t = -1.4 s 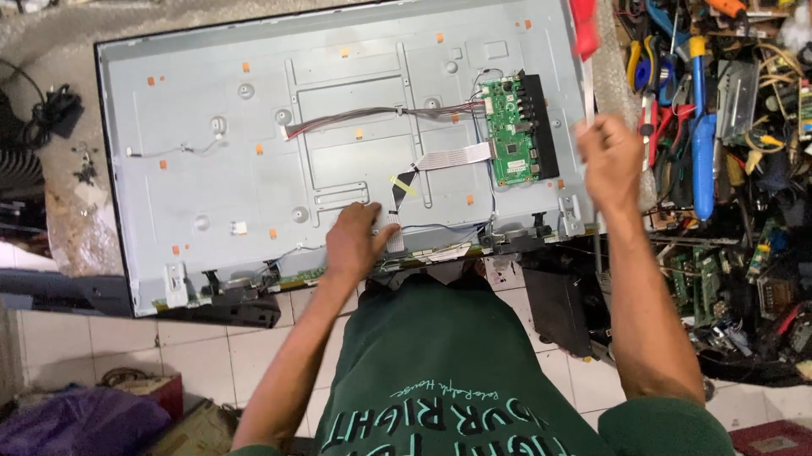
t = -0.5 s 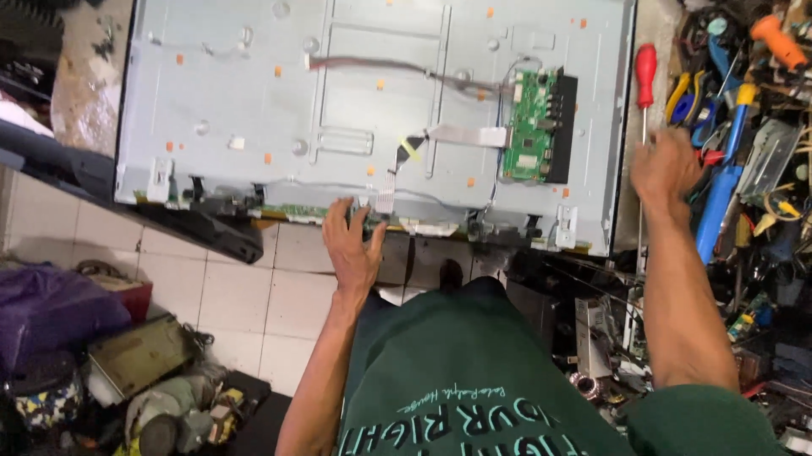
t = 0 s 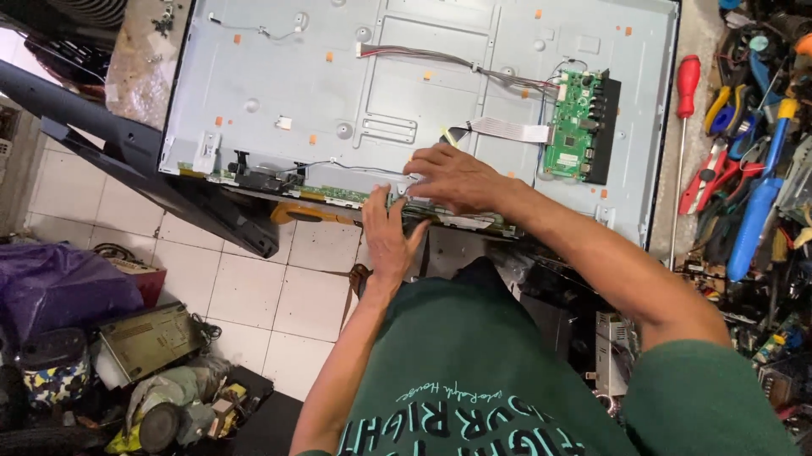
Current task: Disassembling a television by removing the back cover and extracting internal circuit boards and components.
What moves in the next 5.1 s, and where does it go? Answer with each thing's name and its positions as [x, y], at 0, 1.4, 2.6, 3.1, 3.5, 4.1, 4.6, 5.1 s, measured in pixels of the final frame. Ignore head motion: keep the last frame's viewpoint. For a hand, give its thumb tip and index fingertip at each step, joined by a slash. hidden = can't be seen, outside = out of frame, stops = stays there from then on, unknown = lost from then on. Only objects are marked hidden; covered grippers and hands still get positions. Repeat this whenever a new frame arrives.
right hand: [425, 199]/[414, 191] [423, 198]/[410, 196] [420, 205]/[410, 198] [418, 225]/[410, 198] [419, 216]/[412, 199] [422, 218]/[413, 198] [425, 204]/[410, 196] [419, 195]/[405, 190]

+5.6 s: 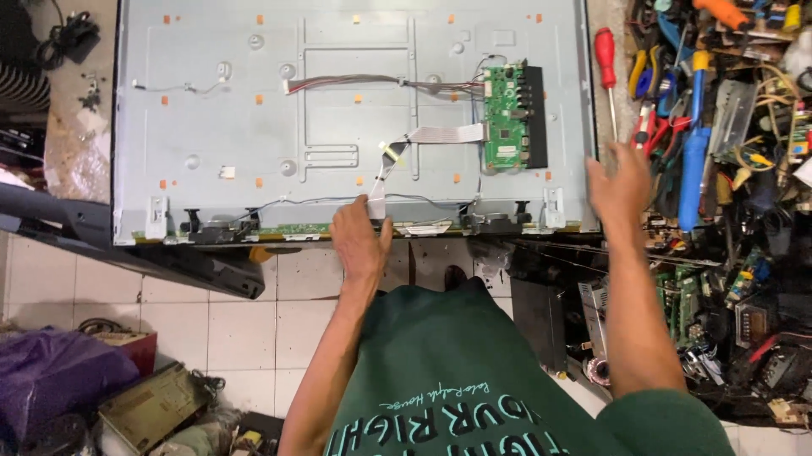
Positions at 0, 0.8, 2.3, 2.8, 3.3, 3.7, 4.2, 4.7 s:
left hand: [388, 220]/[367, 197] [391, 219]/[372, 192] [461, 229]/[466, 215] [467, 226]/[467, 216] stops
right hand: [584, 165]/[603, 147] [626, 190]/[630, 183] [528, 224]/[524, 210] [530, 223]/[523, 210] [530, 225]/[524, 209] [530, 224]/[524, 209] [531, 224]/[525, 209] [537, 226]/[528, 210]

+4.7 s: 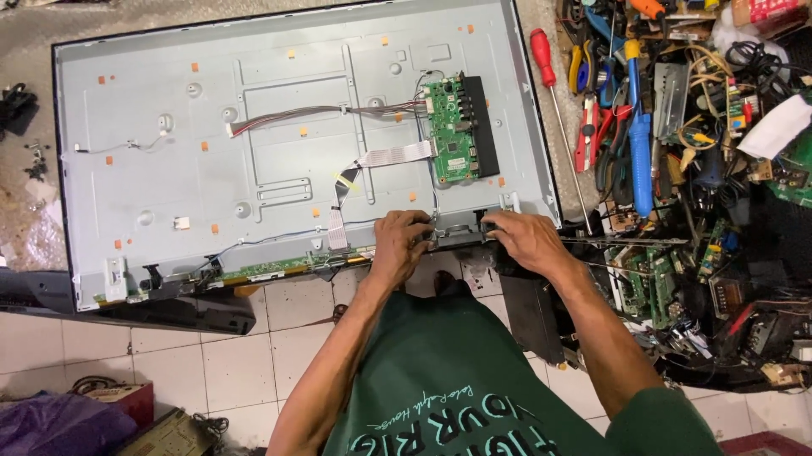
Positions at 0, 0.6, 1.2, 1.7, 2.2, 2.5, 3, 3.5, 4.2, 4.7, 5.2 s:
thin blue-black speaker wire: [434, 190] [434, 190] [434, 190] [434, 190] [437, 188] [428, 188] [428, 179] stops
left hand: [432, 242]/[432, 232] [420, 233]/[428, 225] [421, 241]/[424, 237] [430, 233]/[427, 217] [436, 216]/[432, 218] [418, 206]/[418, 207] [419, 203]/[423, 200] [447, 212]/[427, 189] [421, 164]/[413, 145] [410, 110]/[412, 106] [416, 102]/[415, 103]
right hand: [496, 231]/[484, 217] [495, 230]/[483, 216] [494, 230]/[483, 218] [503, 229]/[492, 216] [507, 225]/[496, 211] [503, 222]/[492, 208] [492, 219]/[483, 205] [482, 209]/[476, 196] [531, 192]/[528, 178] [537, 189]/[545, 175] [576, 184]/[582, 177]

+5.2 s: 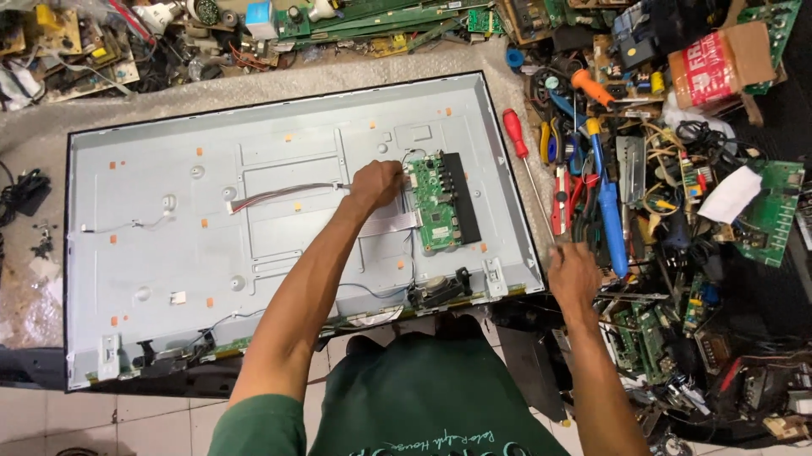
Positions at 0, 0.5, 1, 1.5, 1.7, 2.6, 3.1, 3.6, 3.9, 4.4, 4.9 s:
left hand: [400, 179]/[400, 178] [400, 159]/[406, 156] [402, 156]/[398, 153] [400, 149]/[400, 151] [401, 147]/[402, 145] [396, 155]/[401, 145] [403, 172]/[403, 168] [397, 170]/[401, 168] [396, 175]/[400, 172] [398, 172]/[400, 171] [405, 190]/[410, 188]
right hand: [553, 250]/[557, 243] [555, 250]/[557, 242] [555, 247]/[557, 240] [555, 245]/[557, 238] [554, 244]/[557, 238] [552, 244]/[556, 237] [553, 245]/[557, 238] [553, 243]/[557, 238] [551, 243]/[556, 238] [553, 244]/[556, 240] [539, 221]/[542, 216]

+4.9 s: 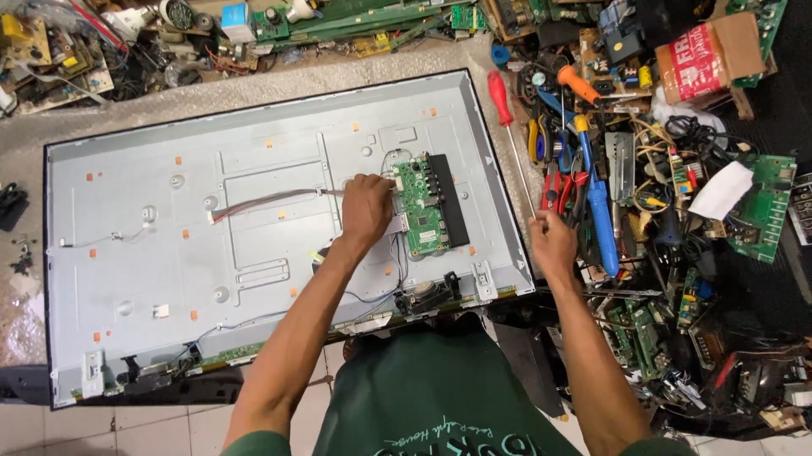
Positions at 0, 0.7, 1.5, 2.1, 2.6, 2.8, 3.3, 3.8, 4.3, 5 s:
white ribbon cable with black tape: [393, 225] [340, 238] stops
left hand: [389, 194]/[395, 192] [404, 229]/[400, 212] [401, 233]/[398, 213] [400, 234]/[398, 214] [401, 233]/[398, 213] [400, 233]/[398, 212] [401, 232]/[400, 212] [403, 230]/[400, 207] [317, 239]/[327, 228] [313, 247]/[321, 243]
right hand: [528, 221]/[531, 216] [448, 240]/[457, 222] [445, 236]/[465, 212] [446, 236]/[466, 206] stops

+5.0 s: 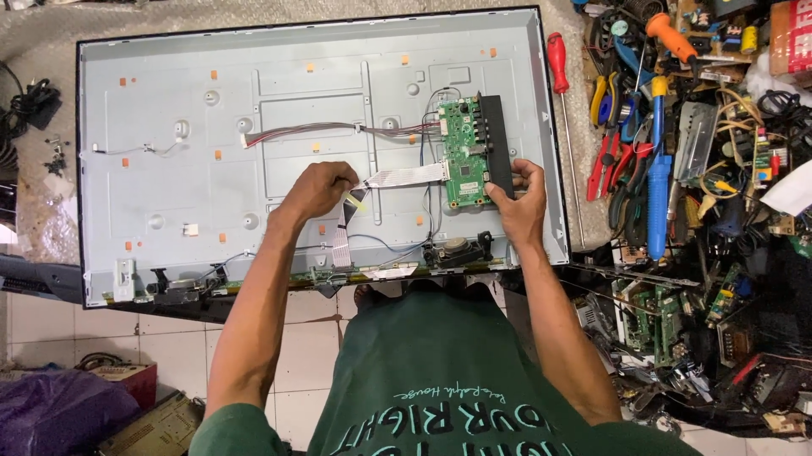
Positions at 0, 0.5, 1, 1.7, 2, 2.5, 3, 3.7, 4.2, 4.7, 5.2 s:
thin blue-black speaker wire: [430, 208] [430, 208] [430, 208] [430, 208] [430, 208] [430, 208] [430, 208] [430, 208] [430, 208] [430, 208] [445, 201]
left hand: [347, 187]/[355, 183] [349, 188]/[359, 182] [360, 188]/[363, 186] [358, 187]/[360, 188] [359, 186]/[360, 187] [360, 187]/[362, 182] [356, 185]/[361, 178] [336, 186]/[345, 180] [428, 214]/[438, 199] [410, 223]/[418, 213] [453, 211]/[445, 201]
right hand: [488, 187]/[518, 164] [491, 182]/[519, 163] [490, 185]/[519, 164] [486, 187]/[517, 164] [484, 190]/[518, 164] [484, 190]/[519, 162] [481, 193]/[519, 162] [487, 184]/[526, 149] [483, 185]/[521, 149] [551, 195]/[570, 184] [568, 199]/[575, 200]

